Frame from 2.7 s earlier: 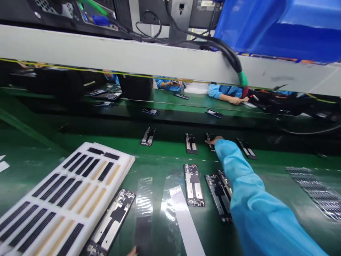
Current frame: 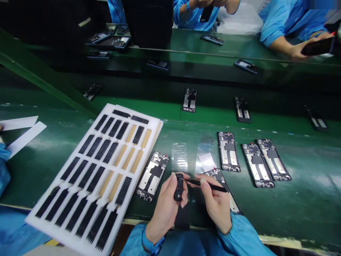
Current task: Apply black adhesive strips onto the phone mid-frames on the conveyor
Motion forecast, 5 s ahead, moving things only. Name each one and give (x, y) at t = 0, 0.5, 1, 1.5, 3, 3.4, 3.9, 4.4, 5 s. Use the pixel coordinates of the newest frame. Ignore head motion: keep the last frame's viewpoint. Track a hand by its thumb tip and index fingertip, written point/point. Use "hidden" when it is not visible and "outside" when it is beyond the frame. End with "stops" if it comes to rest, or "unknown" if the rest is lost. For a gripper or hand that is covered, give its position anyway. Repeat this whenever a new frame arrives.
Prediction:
black tweezers: (207, 185) (211, 187) (236, 142) (231, 143) (240, 153) (244, 153) (227, 161) (224, 161) (223, 156)
small black flexible strip: (178, 187) (178, 186) (206, 154) hidden (215, 157) (201, 154) hidden hidden hidden
left hand: (175, 173)/(187, 177) (179, 176)/(182, 174) (201, 158)/(204, 157) (198, 157)/(209, 147) (219, 157)/(222, 159) (206, 157)/(204, 147) (187, 177)/(202, 164) stops
right hand: (201, 180)/(194, 177) (212, 180)/(204, 176) (232, 137)/(227, 141) (230, 137)/(224, 142) (235, 149)/(226, 153) (244, 149)/(233, 152) (223, 158)/(216, 160) (222, 160)/(215, 161) (220, 155)/(213, 159)

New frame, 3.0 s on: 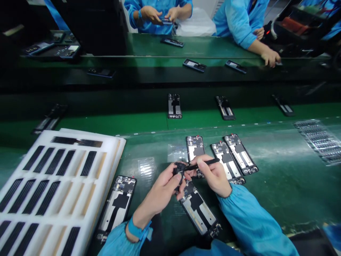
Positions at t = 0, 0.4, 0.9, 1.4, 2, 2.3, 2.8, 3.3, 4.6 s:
black and silver phone mid-frame: (199, 209) (199, 209) (199, 209) (199, 209) (199, 209) (199, 209) (199, 209) (199, 209) (195, 202)
black tweezers: (202, 164) (208, 161) (196, 171) (194, 171) (191, 167) (189, 164) (195, 179) (194, 185) hidden
small black flexible strip: (179, 173) (167, 171) hidden hidden hidden hidden hidden (141, 212) hidden
left hand: (182, 173)/(187, 174) (172, 175)/(171, 160) (158, 199)/(175, 178) (161, 196)/(176, 177) (161, 197)/(176, 177) (162, 197)/(176, 177) (163, 193)/(175, 176) (148, 216)/(147, 201) (205, 242)/(221, 227)
right hand: (197, 161)/(190, 166) (206, 158)/(199, 162) (192, 169)/(187, 172) (191, 171)/(185, 173) (187, 168)/(183, 172) (183, 165)/(181, 171) (193, 175)/(182, 173) (190, 185)/(180, 182) (250, 249)/(231, 234)

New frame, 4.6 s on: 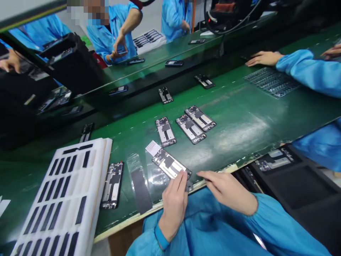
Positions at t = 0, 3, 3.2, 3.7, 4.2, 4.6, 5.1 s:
black tweezers: hidden hidden (150, 158) (147, 165) (147, 159) stops
left hand: (180, 188)/(187, 173) (125, 201)/(135, 179) (128, 199)/(140, 175) (131, 197)/(141, 175) (127, 176)/(134, 172) (126, 176)/(130, 171) (132, 187)/(140, 165)

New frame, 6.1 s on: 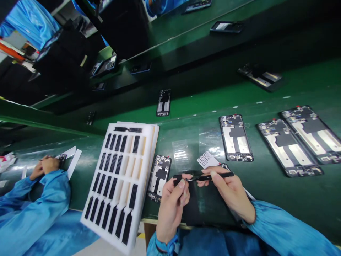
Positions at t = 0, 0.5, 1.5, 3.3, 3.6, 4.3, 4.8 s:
black tweezers: (211, 177) (211, 178) (214, 179) (218, 188) (218, 188) (218, 184) (214, 178)
right hand: (210, 172)/(201, 172) (211, 174)/(203, 174) (212, 175)/(203, 174) (212, 186)/(206, 172) (213, 185)/(205, 172) (213, 183)/(209, 166) unknown

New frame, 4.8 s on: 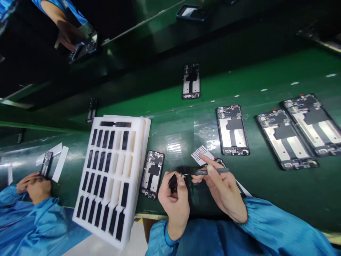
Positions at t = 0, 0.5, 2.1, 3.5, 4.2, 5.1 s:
black tweezers: (208, 177) (205, 171) (216, 164) (227, 193) (265, 178) (223, 151)
small black flexible strip: (173, 183) (173, 185) (171, 180) (188, 201) (183, 188) hidden
left hand: (180, 178)/(181, 177) (180, 181)/(182, 182) (179, 176)/(178, 169) (188, 195)/(201, 189) (185, 190)/(195, 184) (189, 181)/(205, 164)

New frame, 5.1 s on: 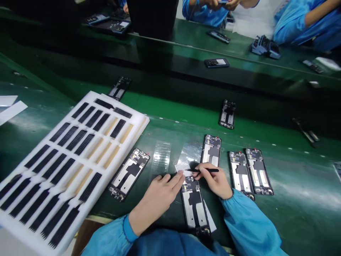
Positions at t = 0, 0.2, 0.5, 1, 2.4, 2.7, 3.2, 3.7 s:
black tweezers: (204, 170) (205, 172) (205, 173) (215, 146) hidden (240, 186) (248, 199) (221, 158)
small black flexible strip: hidden hidden hidden (178, 156) (194, 164) (201, 185) (202, 191) (179, 171)
left hand: (165, 189)/(184, 177) (164, 189)/(184, 177) (166, 189)/(185, 177) (171, 171)/(188, 159) (198, 169)/(202, 164) (210, 195)/(217, 193) (207, 196)/(217, 208) (182, 179)/(185, 163)
right hand: (201, 168)/(196, 170) (201, 171)/(196, 171) (201, 171)/(196, 172) (216, 143)/(211, 146) unknown

